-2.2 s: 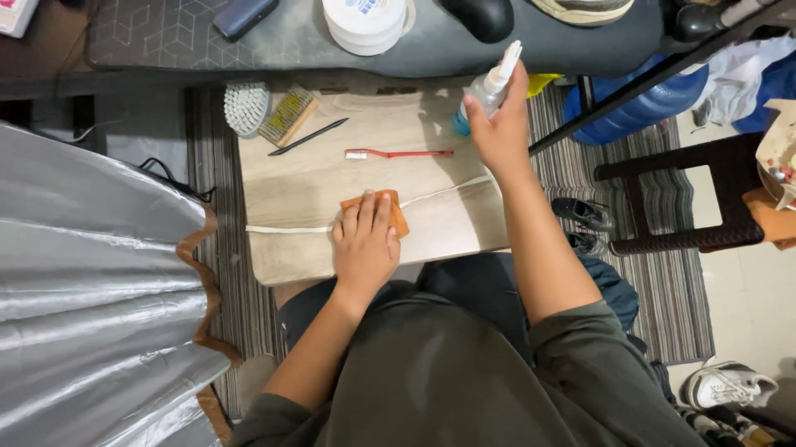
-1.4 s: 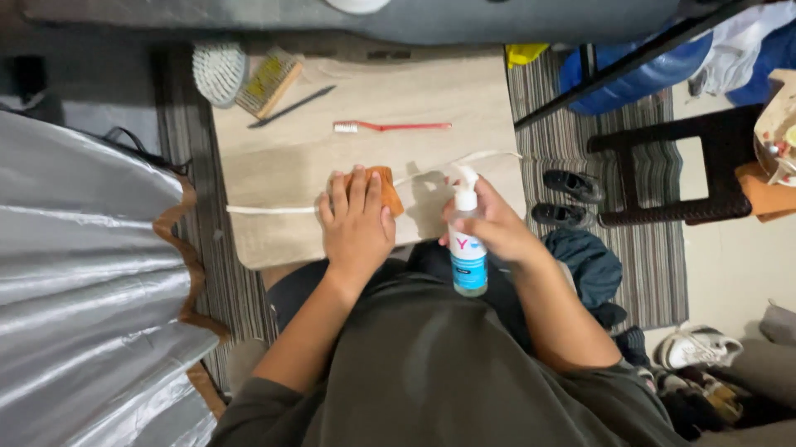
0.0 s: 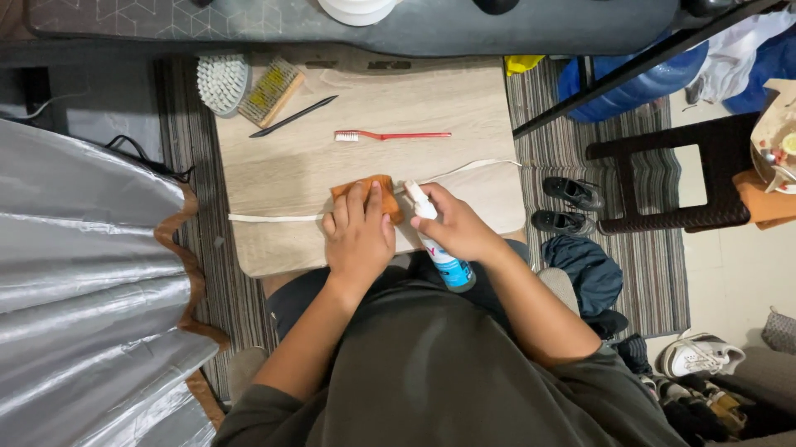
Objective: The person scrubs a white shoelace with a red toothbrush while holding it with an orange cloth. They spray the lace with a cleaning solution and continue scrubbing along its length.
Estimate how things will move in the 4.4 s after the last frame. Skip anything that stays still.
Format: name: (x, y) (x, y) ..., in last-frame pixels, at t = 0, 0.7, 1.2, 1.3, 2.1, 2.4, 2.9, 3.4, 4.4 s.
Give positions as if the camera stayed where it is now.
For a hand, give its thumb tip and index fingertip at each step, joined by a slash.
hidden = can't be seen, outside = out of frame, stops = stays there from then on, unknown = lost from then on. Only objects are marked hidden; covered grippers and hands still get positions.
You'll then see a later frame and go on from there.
clear spray bottle with blue label: (440, 246) (444, 247) (463, 238) (473, 234) (455, 254) (449, 256) (453, 255) (463, 251) (492, 88)
right hand: (410, 218)/(407, 192) (411, 222)/(408, 198) (432, 209)/(434, 184) (443, 207)/(446, 181) (433, 223)/(423, 201) (420, 207)/(411, 207) (427, 209)/(418, 209) (440, 205)/(433, 204) (507, 78)/(522, 51)

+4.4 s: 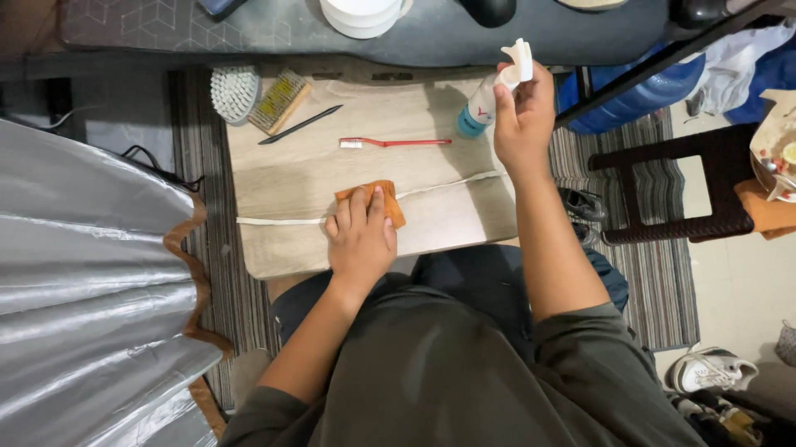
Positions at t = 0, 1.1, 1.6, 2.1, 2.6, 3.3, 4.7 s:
red toothbrush: (396, 143) (439, 180) (426, 216) (434, 209) (428, 213) (428, 212) (451, 201)
folded orange cloth: (371, 205) (372, 204) (373, 203) (373, 203) (345, 193) (377, 199) (377, 197)
left hand: (389, 224)/(379, 190) (391, 219)/(381, 188) (391, 217)/(381, 187) (392, 217)/(382, 188) (351, 205)/(347, 188) (388, 216)/(390, 186) (388, 215)/(389, 185)
right hand: (502, 86)/(516, 61) (451, 199)/(443, 180) (439, 244)/(427, 220) (448, 239)/(435, 215) (442, 241)/(431, 219) (438, 241)/(428, 217) (464, 230)/(455, 211)

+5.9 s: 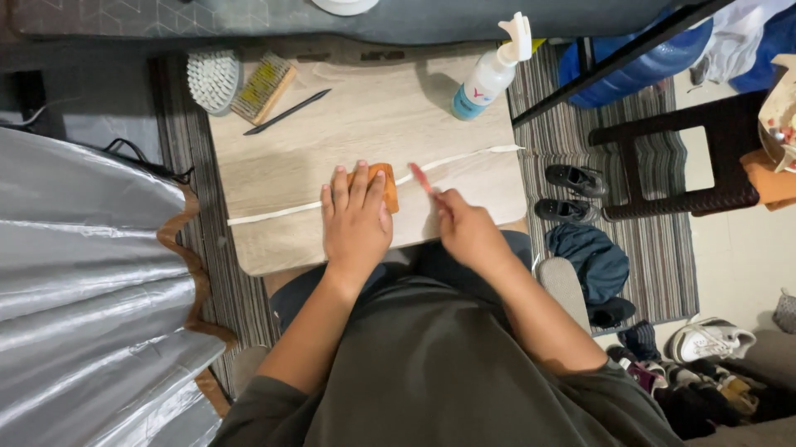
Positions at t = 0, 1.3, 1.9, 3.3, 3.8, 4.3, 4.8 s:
red toothbrush: (433, 195) (449, 188) (443, 189) (435, 197) (436, 193) (429, 199) (420, 203)
right hand: (442, 215)/(439, 204) (455, 203)/(454, 196) (451, 204)/(451, 196) (443, 212)/(441, 201) (444, 208)/(441, 198) (437, 215)/(435, 204) (431, 218)/(428, 209)

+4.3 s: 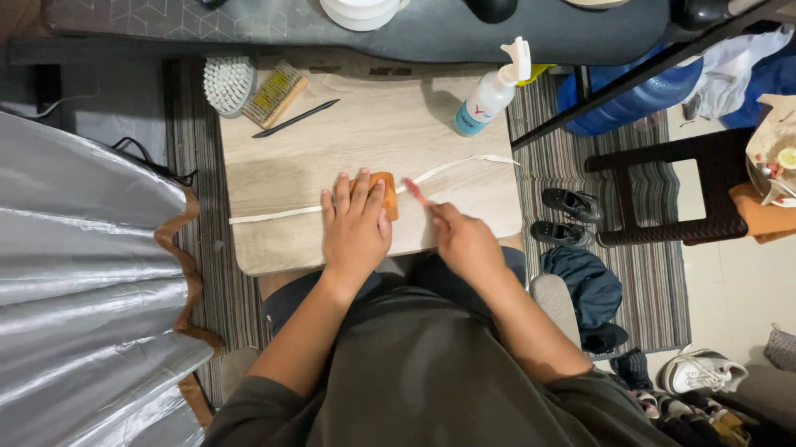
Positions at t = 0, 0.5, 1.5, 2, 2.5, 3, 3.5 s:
red toothbrush: (429, 207) (420, 211) (437, 199) (418, 210) (435, 197) (443, 193) (421, 208)
right hand: (436, 222)/(434, 213) (430, 225)/(428, 217) (444, 213)/(444, 205) (423, 227)/(424, 221) (441, 213)/(443, 209) (449, 208)/(451, 203) (425, 218)/(428, 215)

